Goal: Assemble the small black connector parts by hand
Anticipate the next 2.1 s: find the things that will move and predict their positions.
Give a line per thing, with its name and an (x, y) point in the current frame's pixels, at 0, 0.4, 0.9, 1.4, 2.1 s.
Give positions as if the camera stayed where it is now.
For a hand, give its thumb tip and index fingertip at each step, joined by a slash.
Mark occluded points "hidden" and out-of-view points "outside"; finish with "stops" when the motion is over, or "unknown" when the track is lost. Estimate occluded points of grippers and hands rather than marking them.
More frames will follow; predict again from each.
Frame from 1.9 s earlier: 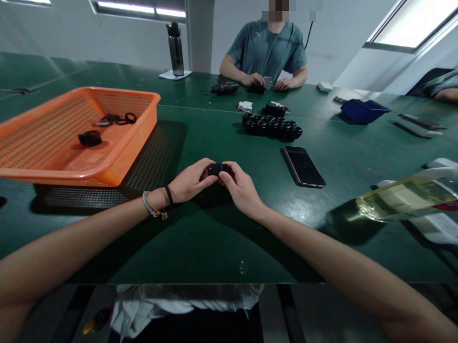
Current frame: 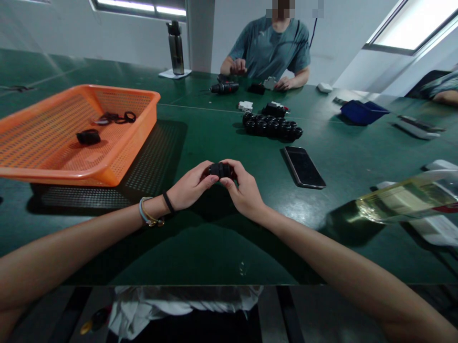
black cylindrical connector body: (220, 171) (220, 172) (211, 171) (214, 168) (216, 179)
left hand: (221, 175)/(215, 180) (223, 183)/(217, 173) (217, 176)/(212, 168) (218, 179)/(214, 162) (220, 185)/(218, 178)
right hand: (219, 177)/(219, 166) (222, 175)/(218, 171) (222, 176)/(218, 159) (228, 170)/(218, 159) (227, 127)/(235, 116)

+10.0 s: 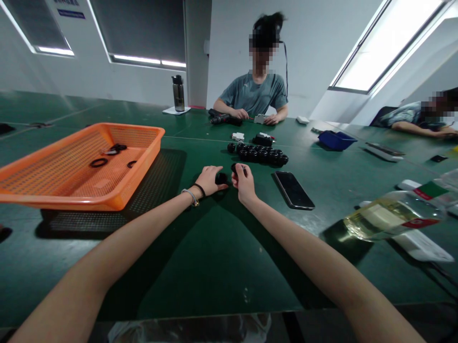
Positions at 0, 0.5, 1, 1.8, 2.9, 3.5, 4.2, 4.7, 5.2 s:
black cylindrical connector body: (235, 170) (221, 177) (219, 178) (217, 179) stops
black round connector collar: (221, 178) (206, 181) (209, 176) (208, 178) stops
left hand: (227, 186)/(225, 169) (214, 190)/(212, 177) (212, 182)/(211, 170) (210, 183)/(204, 185) (209, 184)/(206, 187) stops
right hand: (236, 163)/(235, 167) (223, 174)/(222, 173) (214, 186)/(219, 173) (218, 185)/(217, 174) (217, 186)/(215, 177) stops

